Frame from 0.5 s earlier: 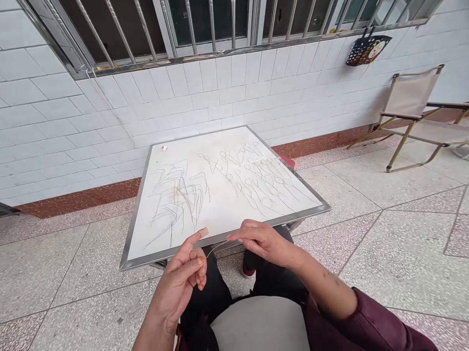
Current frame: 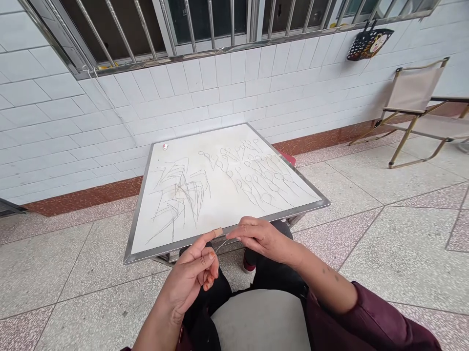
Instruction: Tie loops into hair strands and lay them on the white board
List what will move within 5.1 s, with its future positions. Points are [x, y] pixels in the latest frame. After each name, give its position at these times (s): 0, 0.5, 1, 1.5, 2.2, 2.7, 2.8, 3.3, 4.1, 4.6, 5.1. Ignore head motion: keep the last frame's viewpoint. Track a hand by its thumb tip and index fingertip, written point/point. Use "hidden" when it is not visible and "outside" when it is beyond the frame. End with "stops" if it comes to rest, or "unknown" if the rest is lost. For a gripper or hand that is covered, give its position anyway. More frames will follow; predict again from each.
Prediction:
thin hair strand: [224, 241] [228, 252] [225, 241] [221, 237] [229, 232] [229, 234] [229, 235] [225, 233] [220, 234] [215, 234] [215, 237]
left hand: [217, 250]/[217, 229] [226, 259]/[233, 240] [211, 248]/[214, 229] [209, 225]/[207, 211] [228, 232]/[226, 211] [224, 226]/[222, 207] [222, 227]/[222, 208] [219, 228]/[224, 208] [215, 224]/[219, 209] [208, 224]/[211, 208] [208, 226]/[211, 209]
right hand: [240, 237]/[226, 239] [240, 243]/[229, 252] [231, 240]/[225, 240] [231, 235]/[226, 239] [234, 235]/[233, 236] [230, 236]/[226, 230] [229, 238]/[226, 232] [228, 238]/[224, 237] [225, 240]/[223, 244] [222, 242]/[216, 242] [222, 246]/[216, 250]

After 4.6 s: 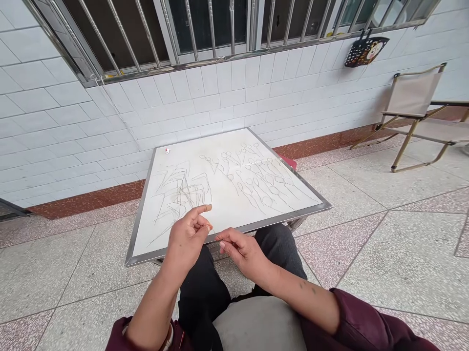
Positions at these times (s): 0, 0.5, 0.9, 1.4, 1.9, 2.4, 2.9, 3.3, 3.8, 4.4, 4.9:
thin hair strand: [215, 235] [216, 238] [217, 236] [221, 240] [219, 244] [217, 242] [217, 242] [218, 244] [215, 245] stops
left hand: [209, 225]/[212, 209] [209, 227]/[212, 210] [210, 226]/[208, 205] [213, 239]/[207, 224] [218, 238]/[208, 221] [217, 237]/[205, 222] [215, 236]/[205, 220] [217, 236]/[206, 220] [213, 235]/[202, 222] [208, 236]/[198, 222] [208, 237]/[196, 224]
right hand: [223, 243]/[217, 243] [223, 247]/[217, 251] [225, 245]/[222, 250] [225, 245]/[223, 252] [221, 250]/[218, 252] [221, 248]/[218, 255] [222, 247]/[216, 253] [222, 252]/[219, 255] [219, 249]/[217, 254] [218, 257]/[216, 263] [217, 255]/[216, 261]

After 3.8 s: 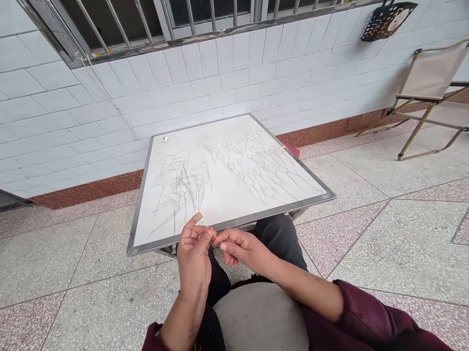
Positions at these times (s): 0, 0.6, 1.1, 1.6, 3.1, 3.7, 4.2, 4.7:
thin hair strand: [215, 239] [211, 245] [213, 242] [204, 246] [212, 219] [221, 227] [224, 226] [211, 232]
left hand: [212, 229]/[200, 215] [207, 231]/[196, 216] [207, 232]/[194, 218] [188, 228]/[172, 215] [173, 228]/[179, 216] [232, 255]/[237, 246] [236, 264]/[242, 262] [216, 246]/[217, 235]
right hand: [219, 244]/[217, 248] [217, 252]/[215, 258] [216, 249]/[216, 254] [218, 257]/[216, 266] [215, 221]/[221, 228] [216, 201]/[216, 205] [220, 195]/[222, 199] [207, 213]/[209, 217]

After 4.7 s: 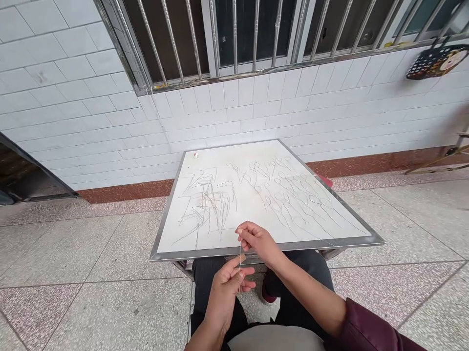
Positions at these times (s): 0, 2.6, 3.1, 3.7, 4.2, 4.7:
thin hair strand: [234, 170] [233, 163] [240, 160] [241, 175] [253, 233] [263, 253]
right hand: [238, 230]/[238, 235] [233, 165]/[235, 163] [239, 160]/[240, 160] [240, 175]/[242, 177] [244, 241]/[243, 235] [257, 247]/[255, 250]

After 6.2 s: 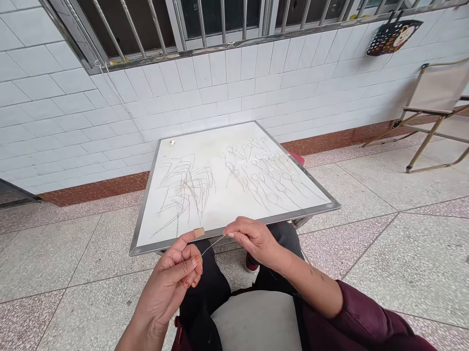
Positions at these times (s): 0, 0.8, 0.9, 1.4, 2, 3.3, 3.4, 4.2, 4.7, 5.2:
thin hair strand: [218, 239] [227, 236] [227, 239] [227, 238] [221, 234] [227, 229] [227, 228] [223, 231] stops
left hand: [202, 255]/[204, 230] [216, 246]/[217, 221] [218, 251]/[218, 222] [201, 259]/[206, 230] [216, 231]/[215, 211] [218, 232]/[225, 215] [217, 231]/[224, 212] [217, 226]/[226, 206] [213, 224]/[219, 205] [214, 224]/[221, 205]
right hand: [230, 231]/[224, 237] [237, 230]/[229, 235] [238, 233]/[229, 237] [238, 228]/[231, 233] [225, 236]/[224, 225] [228, 230]/[230, 234] [226, 228]/[228, 232] [224, 229]/[225, 228] [220, 229]/[222, 236] [221, 232]/[221, 238]

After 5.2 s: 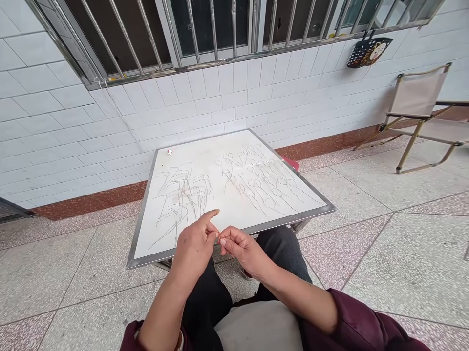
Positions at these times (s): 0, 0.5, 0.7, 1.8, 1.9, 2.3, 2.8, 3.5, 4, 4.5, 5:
thin hair strand: [219, 240] [215, 239] [212, 241] [204, 243] [203, 244] [207, 246] [214, 231] [220, 235] [223, 235] [227, 231] [228, 224]
left hand: [212, 231]/[219, 212] [208, 231]/[215, 214] [205, 230]/[211, 214] [179, 225]/[182, 210] [180, 224]/[182, 210] [185, 225]/[185, 210] [209, 230]/[204, 212] [215, 234]/[208, 218] [214, 245]/[214, 223] [209, 248]/[210, 227] [199, 243]/[197, 226]
right hand: [219, 239]/[220, 245] [217, 240]/[213, 247] [215, 241]/[211, 248] [217, 256]/[214, 263] [217, 257]/[214, 262] [224, 258]/[221, 263] [217, 235]/[213, 229] [221, 234]/[219, 236] [223, 234]/[222, 238] [227, 228]/[226, 231] [226, 223]/[224, 226]

